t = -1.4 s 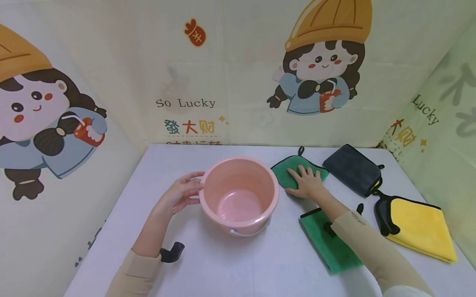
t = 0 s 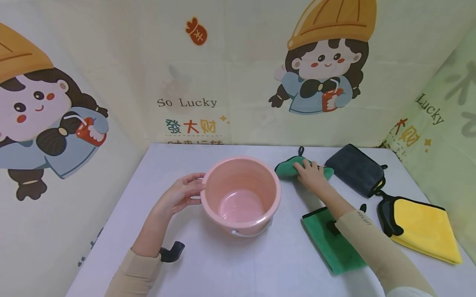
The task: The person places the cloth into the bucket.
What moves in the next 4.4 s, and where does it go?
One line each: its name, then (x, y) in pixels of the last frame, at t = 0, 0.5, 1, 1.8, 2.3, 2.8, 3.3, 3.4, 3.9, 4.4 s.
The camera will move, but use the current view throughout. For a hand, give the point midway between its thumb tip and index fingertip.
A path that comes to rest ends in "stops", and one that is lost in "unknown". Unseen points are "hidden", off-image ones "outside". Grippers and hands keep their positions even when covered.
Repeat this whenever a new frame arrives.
green cloth with black trim: (303, 169) (303, 160) (295, 151) (266, 156) (247, 171) (241, 176) (237, 180) (237, 180) (235, 184) (236, 188)
right hand: (298, 171) (302, 160) (295, 154) (269, 162) (251, 178) (238, 193) (232, 197) (230, 197) (229, 201) (230, 202)

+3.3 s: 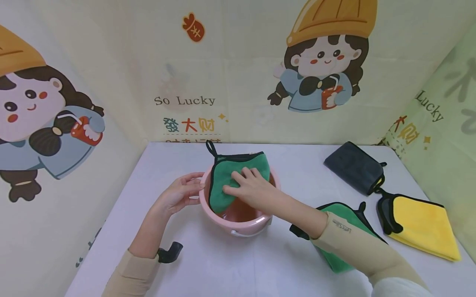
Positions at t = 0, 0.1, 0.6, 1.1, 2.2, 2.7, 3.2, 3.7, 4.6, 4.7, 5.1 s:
green cloth with black trim: (237, 179) (236, 179) (235, 183) (235, 187) (238, 192) (243, 199) stops
right hand: (231, 196) (230, 197) (228, 200) (229, 202) (234, 210) (261, 169) (330, 188) (335, 223) (330, 242) (332, 242) (335, 241)

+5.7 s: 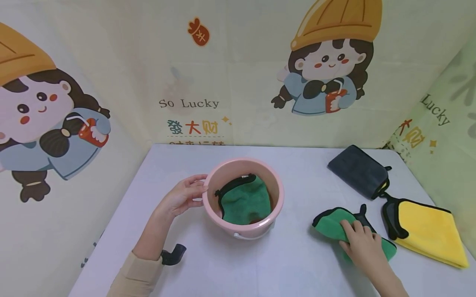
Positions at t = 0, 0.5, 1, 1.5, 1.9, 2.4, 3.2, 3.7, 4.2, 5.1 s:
green cloth with black trim: (351, 232) (344, 200) (321, 167) (278, 161) (257, 169) (249, 177) (243, 185) (242, 189) (243, 193) (246, 196)
right hand: (343, 237) (347, 205) (325, 173) (284, 165) (256, 175) (240, 189) (233, 201) (232, 205) (234, 209) (247, 193)

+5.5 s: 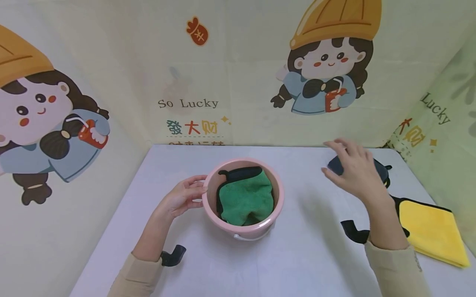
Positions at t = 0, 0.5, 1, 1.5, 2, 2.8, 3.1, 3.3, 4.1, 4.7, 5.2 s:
yellow cloth with black trim: (426, 229) (426, 229) (426, 229) (425, 229) (428, 226) (431, 215) (425, 196) (412, 181) (340, 149) (272, 162) (247, 179)
right hand: (327, 159) (412, 189) (418, 220) (409, 227) (418, 233) (439, 222) (437, 205) (424, 192) (346, 160) (279, 175) (249, 195)

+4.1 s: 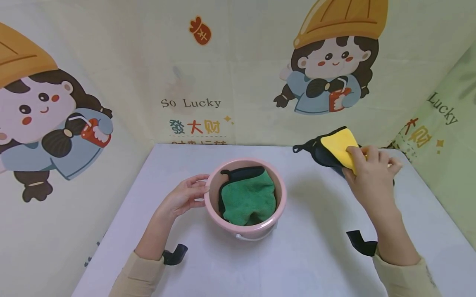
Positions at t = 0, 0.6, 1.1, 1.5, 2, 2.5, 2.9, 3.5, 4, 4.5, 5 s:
yellow cloth with black trim: (343, 150) (274, 163) (249, 179) (245, 184) (242, 190) (242, 194) stops
right hand: (350, 161) (281, 176) (251, 195) (242, 201) (238, 208) (242, 212) (243, 208) (333, 139) (362, 160) (365, 173) (364, 175)

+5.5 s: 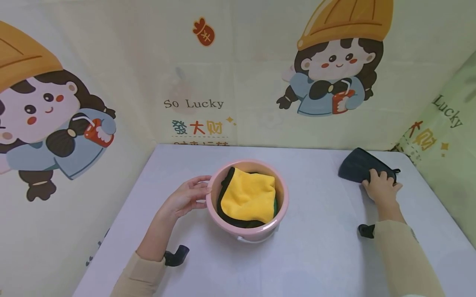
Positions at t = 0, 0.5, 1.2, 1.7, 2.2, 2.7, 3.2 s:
dark gray cloth: (365, 169) (362, 164) (335, 137) (286, 145) (250, 173) (241, 190) (239, 193)
right hand: (370, 177) (370, 169) (347, 146) (304, 153) (265, 181) (251, 202) (244, 203)

